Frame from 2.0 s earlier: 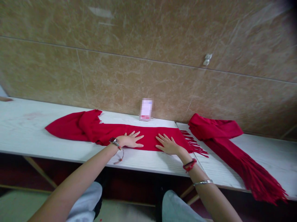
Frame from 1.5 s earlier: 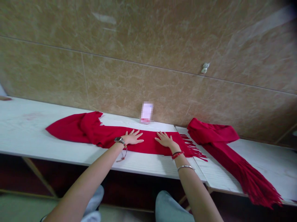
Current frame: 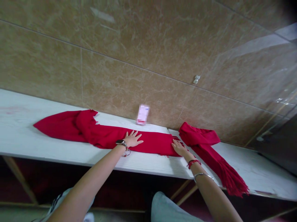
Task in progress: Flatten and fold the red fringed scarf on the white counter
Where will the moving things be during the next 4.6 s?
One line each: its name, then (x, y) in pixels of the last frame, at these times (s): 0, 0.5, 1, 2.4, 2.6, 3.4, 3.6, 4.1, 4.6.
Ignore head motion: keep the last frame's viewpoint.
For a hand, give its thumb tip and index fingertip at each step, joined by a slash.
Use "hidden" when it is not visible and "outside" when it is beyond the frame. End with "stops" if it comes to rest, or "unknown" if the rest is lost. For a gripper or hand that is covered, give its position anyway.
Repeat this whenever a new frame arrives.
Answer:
red fringed scarf: (116, 135) (112, 139) (105, 142) (99, 140) (98, 141) (100, 139) (102, 138) (113, 138) (120, 135)
left hand: (143, 141)/(141, 135) (92, 124)/(87, 117) (81, 114)/(83, 103) (60, 104)/(47, 94) (79, 125)/(82, 120) (68, 109)/(71, 108) (87, 129)/(92, 123) (101, 139)/(106, 137) (105, 132)/(114, 130)
right hand: (173, 146)/(171, 144) (125, 132)/(125, 127) (108, 135)/(108, 129) (113, 135)/(116, 128) (113, 135)/(116, 128) (115, 135)/(117, 129) (117, 134)/(119, 128) (123, 149)/(120, 142) (137, 142)/(130, 134)

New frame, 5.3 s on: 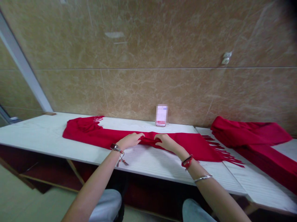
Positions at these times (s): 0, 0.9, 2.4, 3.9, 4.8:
red fringed scarf: (147, 138) (148, 137) (146, 138) (137, 137) (128, 140)
left hand: (140, 139)/(144, 138) (137, 134)/(140, 136) (135, 139)/(137, 139) (105, 129)/(111, 127) (71, 126)/(73, 122)
right hand: (156, 143)/(154, 141) (165, 138)/(164, 140) (163, 140)/(163, 143) (149, 137)/(149, 138) (146, 146)/(147, 148)

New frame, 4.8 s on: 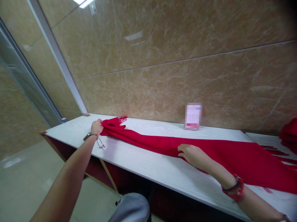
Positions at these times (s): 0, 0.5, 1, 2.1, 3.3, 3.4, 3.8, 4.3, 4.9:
red fringed scarf: (155, 144) (155, 144) (155, 144) (166, 149) (172, 142) (166, 142) (162, 142) stops
left hand: (102, 126)/(103, 123) (94, 114)/(96, 113) unknown
right hand: (179, 153)/(180, 156) (183, 149)/(183, 151) (179, 147)/(175, 147) (199, 167)/(185, 157) (217, 162)/(208, 151) (214, 160)/(207, 149) (207, 149)/(203, 142) (226, 146)/(222, 138) (247, 145)/(243, 138)

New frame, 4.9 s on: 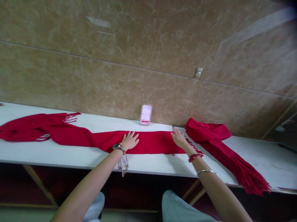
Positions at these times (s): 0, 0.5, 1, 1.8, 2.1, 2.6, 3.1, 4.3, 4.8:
red fringed scarf: (116, 139) (121, 142) (121, 136) (125, 138) (126, 138) (126, 137) (125, 136) (117, 138) (115, 137)
left hand: (138, 139)/(138, 134) (116, 138)/(117, 135) (120, 151)/(127, 151) (121, 144)/(122, 146) (121, 147)/(126, 148) (124, 149)/(127, 150) unknown
right hand: (170, 134)/(170, 130) (133, 148)/(131, 141) (140, 153)/(136, 149) (141, 146)/(141, 147) (142, 148)/(140, 150) (143, 151)/(141, 153) (142, 154)/(137, 154) (145, 149)/(144, 142) (139, 150)/(140, 142)

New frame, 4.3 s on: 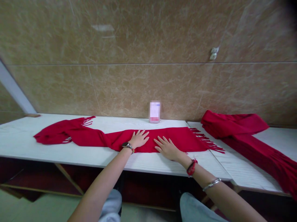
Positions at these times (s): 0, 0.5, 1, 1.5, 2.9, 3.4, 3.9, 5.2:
red fringed scarf: (128, 137) (126, 137) (124, 137) (124, 137) (121, 142) (119, 142) (119, 138) (120, 138)
left hand: (150, 138)/(150, 133) (147, 137)/(146, 132) (146, 137)/(146, 132) (147, 136)/(147, 131) (97, 146)/(104, 142) (90, 145)/(100, 141) (83, 128)/(88, 127) (111, 144)/(116, 140)
right hand: (157, 147)/(155, 140) (150, 149)/(151, 140) (151, 145)/(151, 139) (163, 136)/(162, 130) (140, 156)/(137, 149) (141, 155)/(137, 149) (141, 155)/(139, 148) (134, 142)/(128, 140)

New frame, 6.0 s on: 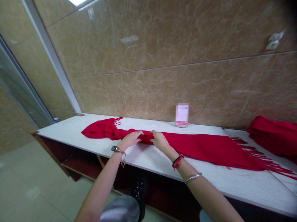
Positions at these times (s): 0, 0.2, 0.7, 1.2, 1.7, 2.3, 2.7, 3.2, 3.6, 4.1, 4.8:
red fringed scarf: (147, 137) (147, 137) (145, 137) (144, 137) (141, 136) (140, 136) (140, 136) (140, 137) (140, 136) (141, 138) (141, 143)
left hand: (141, 139)/(144, 136) (140, 138)/(142, 137) (140, 136)/(142, 138) (137, 138)/(138, 137) (133, 135)/(135, 136) (132, 131)/(135, 132) (132, 132)/(134, 133) (126, 133)/(127, 133) (123, 133)/(122, 133) (121, 141)/(121, 140) (121, 142)/(130, 142)
right hand: (151, 140)/(150, 134) (153, 139)/(152, 138) (148, 141)/(147, 139) (150, 139)/(149, 137) (146, 138)/(144, 136) (146, 136)/(145, 133) (148, 136)/(146, 135) (152, 136)/(150, 135) (154, 137)/(151, 133) (155, 138)/(153, 136) (152, 155)/(146, 154)

